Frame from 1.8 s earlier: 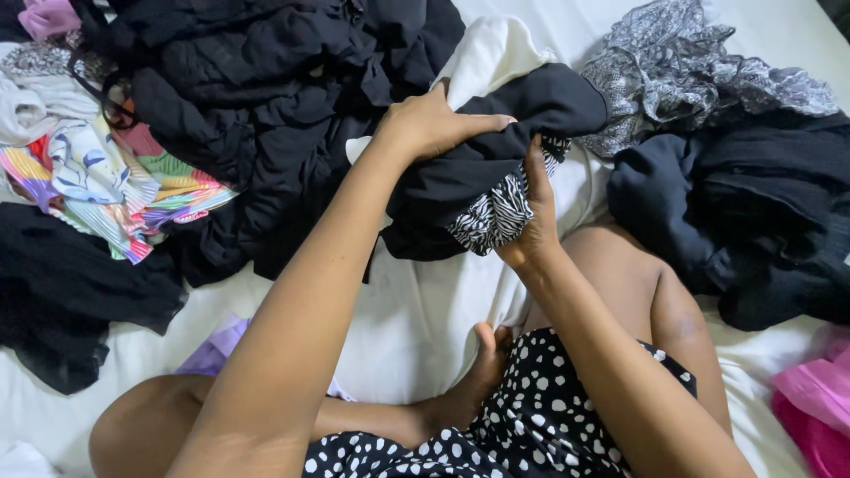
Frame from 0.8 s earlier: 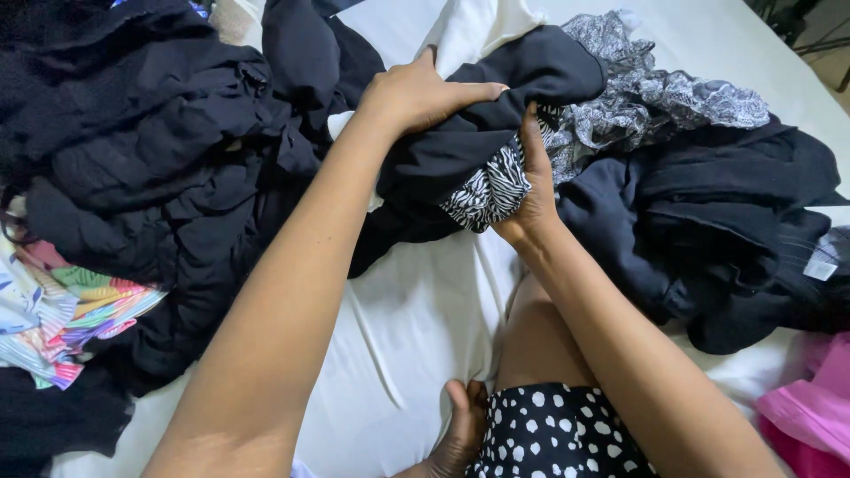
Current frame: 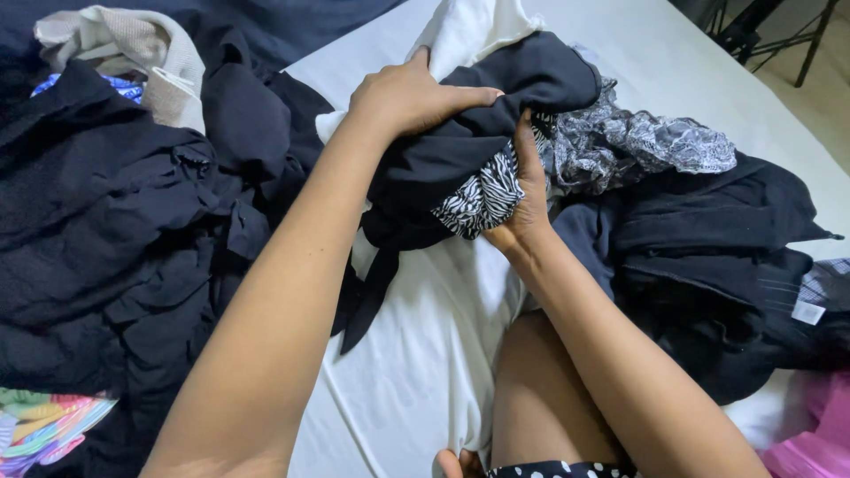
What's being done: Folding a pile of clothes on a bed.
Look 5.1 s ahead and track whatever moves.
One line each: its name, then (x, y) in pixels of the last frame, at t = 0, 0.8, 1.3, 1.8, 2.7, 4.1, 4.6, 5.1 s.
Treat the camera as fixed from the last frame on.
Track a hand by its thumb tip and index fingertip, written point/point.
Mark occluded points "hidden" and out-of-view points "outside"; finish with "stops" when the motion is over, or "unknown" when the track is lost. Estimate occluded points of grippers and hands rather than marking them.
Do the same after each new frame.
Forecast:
folded stack of black and zebra-print clothes: (465, 143) (506, 102) (492, 111) (505, 153) (511, 140) (497, 130) (499, 127) (503, 120)
folded white garment: (467, 33) (498, 10) (487, 18) (469, 43) (467, 52) (408, 35) (395, 34) (395, 34)
left hand: (490, 104)/(414, 52) (541, 57)/outside (516, 70)/outside (528, 107)/(481, 14) (506, 161)/(455, 43) (426, 101)/(386, 39) (414, 217)/(404, 205) (463, 175)/(429, 147)
right hand: (527, 114)/(468, 102) (565, 72)/(512, 56) (536, 87)/(496, 111) (543, 42)/(561, 43) (493, 64)/(484, 40) (465, 82)/(461, 48) (474, 72)/(461, 50) (490, 65)/(473, 45)

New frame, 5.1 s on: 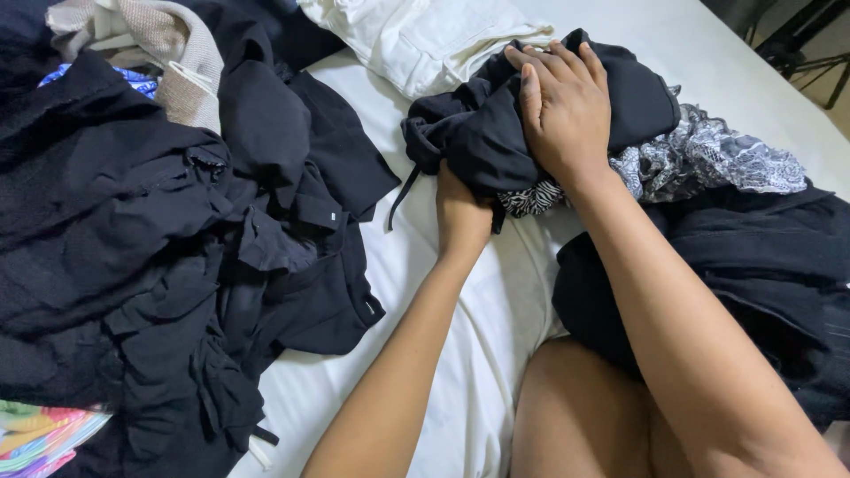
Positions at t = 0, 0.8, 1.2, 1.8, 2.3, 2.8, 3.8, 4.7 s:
black garment with ring-pull zipper: (113, 246) (113, 246) (113, 246) (113, 246) (113, 246) (113, 246) (100, 219) (91, 220)
left hand: (487, 183)/(452, 151) (527, 209)/(504, 98) (506, 236)/(472, 113) (370, 258)/(325, 189) (274, 295)/(224, 241) (158, 302)/(113, 268) (155, 255)/(92, 221) (190, 295)/(142, 296)
right hand: (529, 71)/(510, 48) (514, 96)/(517, 55) (496, 98)/(516, 32) (325, 180)/(314, 111) (201, 217)/(167, 144) (110, 235)/(66, 150) (182, 221)/(118, 194) (197, 274)/(165, 254)

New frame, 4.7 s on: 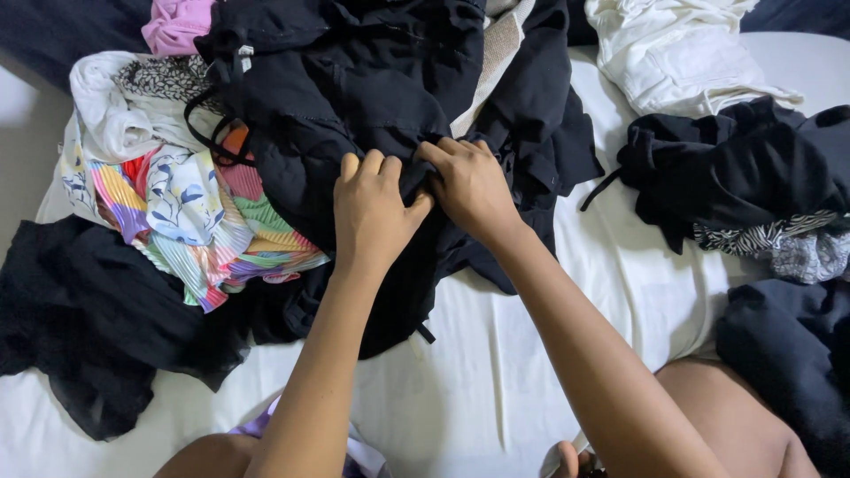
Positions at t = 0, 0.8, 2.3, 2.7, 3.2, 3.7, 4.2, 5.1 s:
black garment with ring-pull zipper: (372, 106) (383, 134) (449, 225) (461, 237) (453, 255) (453, 267) (442, 279) (426, 260)
left hand: (427, 193)/(397, 178) (411, 244)/(389, 200) (388, 245)/(317, 219) (412, 280)/(387, 273) (394, 241)/(343, 244) (399, 276)/(445, 258) (377, 250)/(423, 232) (353, 233)/(376, 220)
right hand: (434, 180)/(422, 153) (441, 204)/(430, 190) (504, 268)/(483, 266) (511, 285)/(493, 286) (510, 308)/(489, 312) (478, 318)/(470, 322) (477, 373)/(457, 350) (467, 347)/(463, 352)

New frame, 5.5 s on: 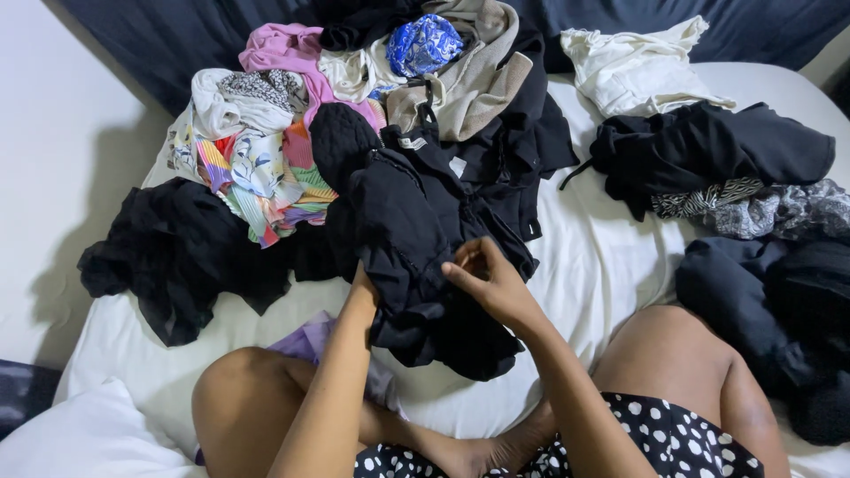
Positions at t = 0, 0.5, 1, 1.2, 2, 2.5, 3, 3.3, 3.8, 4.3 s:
black garment with ring-pull zipper: (428, 259) (441, 264) (460, 265) (462, 265) (434, 286) (427, 300) (430, 307) (426, 308) (434, 302) (434, 289)
left hand: (371, 243)/(401, 248) (398, 249)/(402, 236) (407, 229)/(403, 215) (407, 232)/(396, 214) (397, 222)/(405, 227) (423, 274)/(421, 257) (447, 267)/(450, 257) (455, 296)/(449, 266) (418, 302)/(430, 281) (493, 321)/(473, 298)
right hand: (446, 270)/(461, 261) (440, 253)/(448, 233) (521, 256)/(519, 224) (527, 257)/(526, 228) (452, 293)/(443, 279) (449, 299)/(434, 280) (462, 255)/(462, 254) (479, 249)/(475, 255) (523, 228)/(516, 236) (525, 228)/(517, 230)

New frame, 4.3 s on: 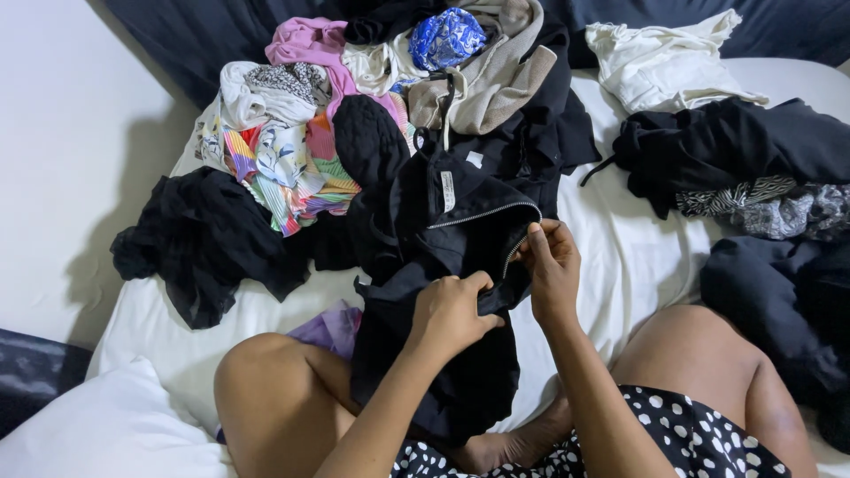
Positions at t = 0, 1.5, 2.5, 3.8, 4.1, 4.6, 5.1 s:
black garment with ring-pull zipper: (445, 285) (443, 288) (449, 286) (468, 295) (470, 292) (476, 290) (470, 288)
left hand: (503, 318)/(483, 296) (470, 273)/(475, 274) (441, 278)/(453, 267) (450, 277)/(465, 265) (443, 273)/(455, 263) (426, 269)/(427, 267) (435, 273)/(440, 273)
right hand: (536, 226)/(528, 228) (490, 266)/(482, 243) (545, 254)/(534, 246) (542, 265)/(529, 239) (546, 261)/(540, 246) (567, 257)/(565, 246) (537, 246)/(519, 234)

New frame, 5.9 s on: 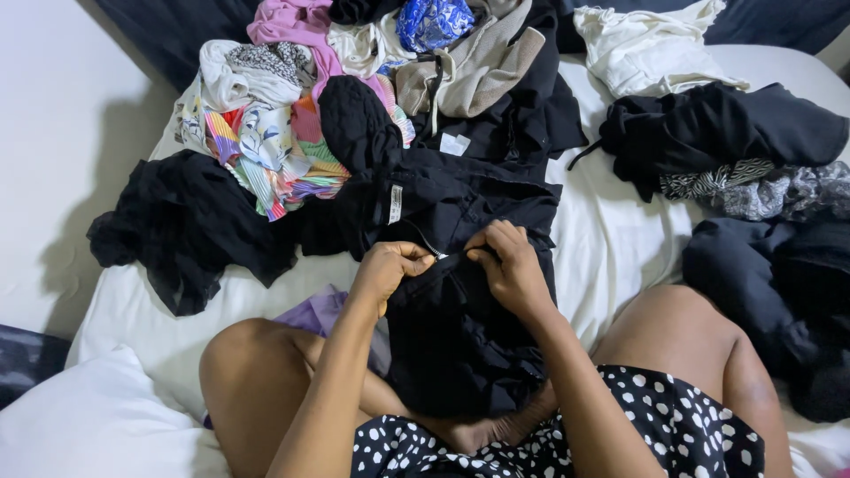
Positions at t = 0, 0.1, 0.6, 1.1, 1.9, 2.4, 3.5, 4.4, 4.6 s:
black garment with ring-pull zipper: (462, 279) (463, 279) (463, 279) (463, 281) (467, 282) (471, 285) (475, 276) (480, 256) (485, 251)
left hand: (430, 261)/(432, 264) (423, 262)/(425, 263) (378, 268)/(385, 260) (357, 258)/(362, 260) (375, 241)/(384, 235) (410, 279)/(392, 261) (432, 262)/(388, 213) (337, 209)/(325, 194) (321, 191)/(304, 170)
right hand: (472, 253)/(477, 250) (479, 252)/(481, 246) (495, 243)/(499, 238) (505, 236)/(509, 233) (485, 251)/(503, 234) (516, 224)/(526, 219) (550, 244)/(554, 215) (579, 223)/(577, 205) (591, 212)/(574, 203)

